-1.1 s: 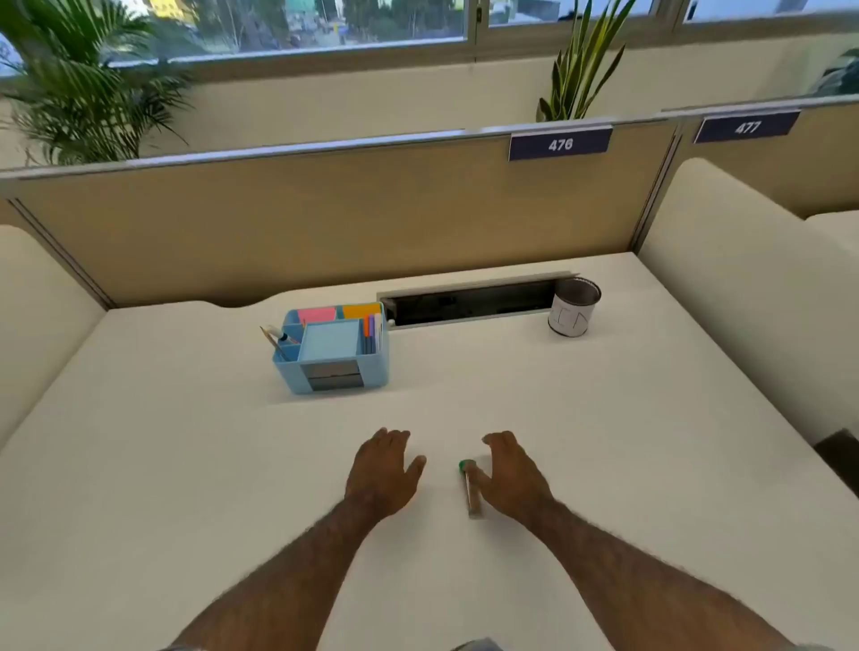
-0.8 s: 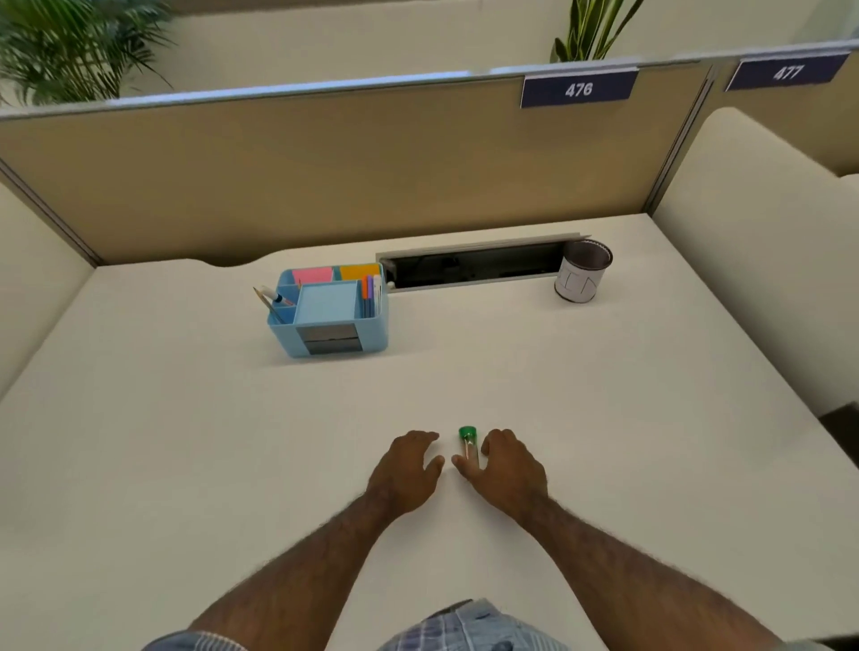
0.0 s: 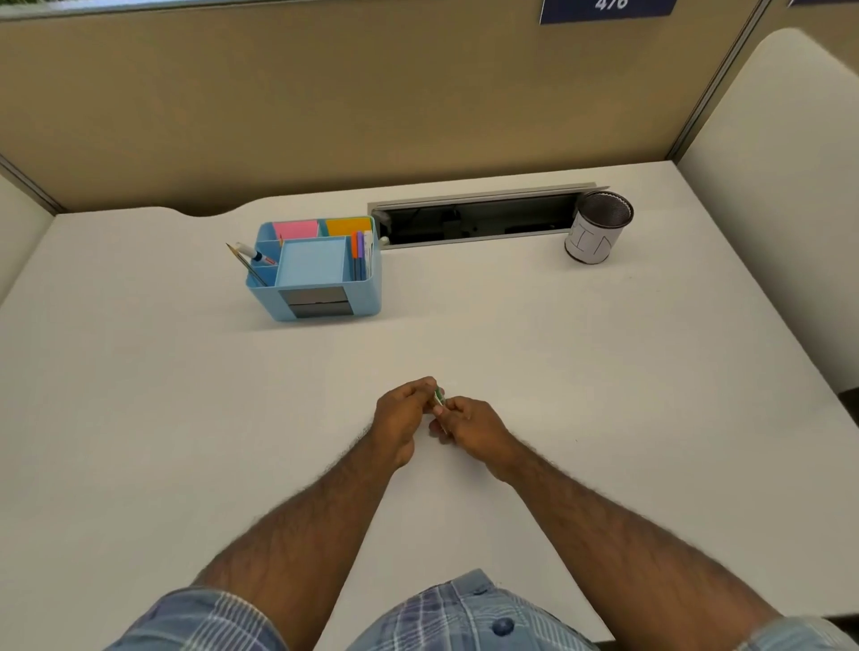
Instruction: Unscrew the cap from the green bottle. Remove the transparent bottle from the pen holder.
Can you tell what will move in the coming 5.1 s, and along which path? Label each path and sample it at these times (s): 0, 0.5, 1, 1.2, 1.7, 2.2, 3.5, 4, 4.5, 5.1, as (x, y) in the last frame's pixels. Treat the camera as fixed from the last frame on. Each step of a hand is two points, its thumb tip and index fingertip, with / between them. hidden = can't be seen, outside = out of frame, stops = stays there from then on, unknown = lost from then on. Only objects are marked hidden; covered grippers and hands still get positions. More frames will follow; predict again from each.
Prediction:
green bottle cap: (438, 395) (435, 396) (435, 385) (435, 387) (439, 377) (418, 363) (422, 338) stops
small transparent bottle: (443, 407) (440, 409) (441, 400) (441, 400) (443, 392) (451, 383) (618, 211) (619, 208) (627, 201) (557, 212)
left hand: (431, 386)/(438, 386) (430, 387)/(434, 385) (432, 382)/(432, 371) (429, 380)/(429, 371) (436, 371)/(438, 360) (413, 349)/(420, 359) (418, 327)/(422, 338) stops
right hand: (437, 406)/(432, 420) (434, 407)/(430, 420) (434, 406)/(429, 400) (433, 404)/(428, 398) (433, 399)/(433, 389) (450, 394)/(450, 379) (627, 210)/(646, 178) (629, 209)/(644, 167) (629, 206)/(653, 189) (562, 220)/(558, 221)

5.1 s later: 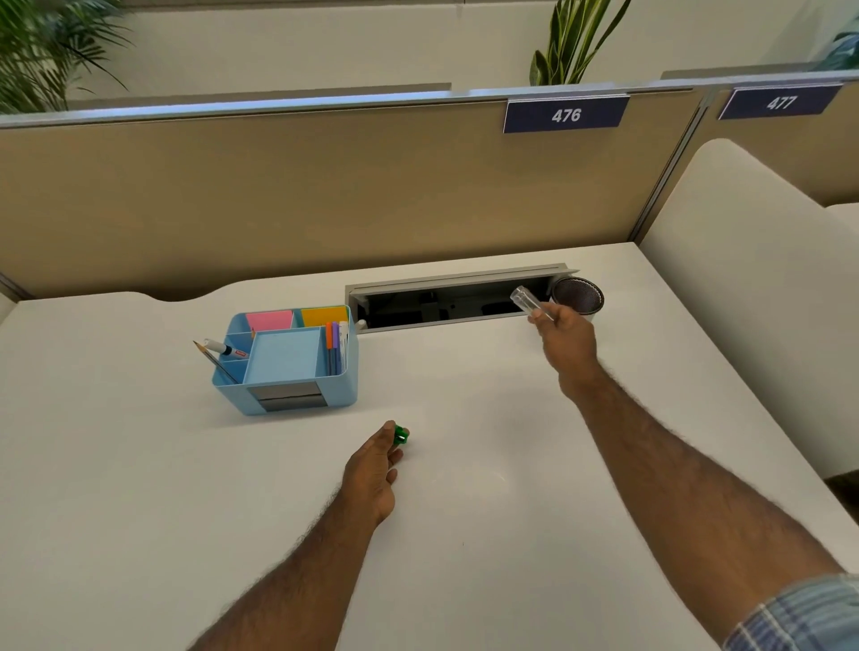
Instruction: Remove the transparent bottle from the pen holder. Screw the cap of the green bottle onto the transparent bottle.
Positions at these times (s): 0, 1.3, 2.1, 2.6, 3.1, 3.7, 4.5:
green bottle cap: (401, 435) (404, 450) (403, 454) (404, 441) (402, 437) (409, 434) (345, 374)
small transparent bottle: (530, 303) (422, 462) (422, 465) (416, 459) (417, 457) (426, 455) (358, 399)
left hand: (395, 426)/(400, 428) (398, 444)/(402, 443) (397, 447)/(401, 446) (396, 442)/(400, 429) (394, 441)/(401, 428) (402, 440)/(409, 425) (325, 371)/(321, 361)
right hand: (536, 312)/(532, 311) (425, 468)/(427, 459) (419, 471)/(422, 454) (424, 457)/(409, 461) (423, 451)/(409, 466) (430, 448)/(412, 467) (340, 390)/(353, 379)

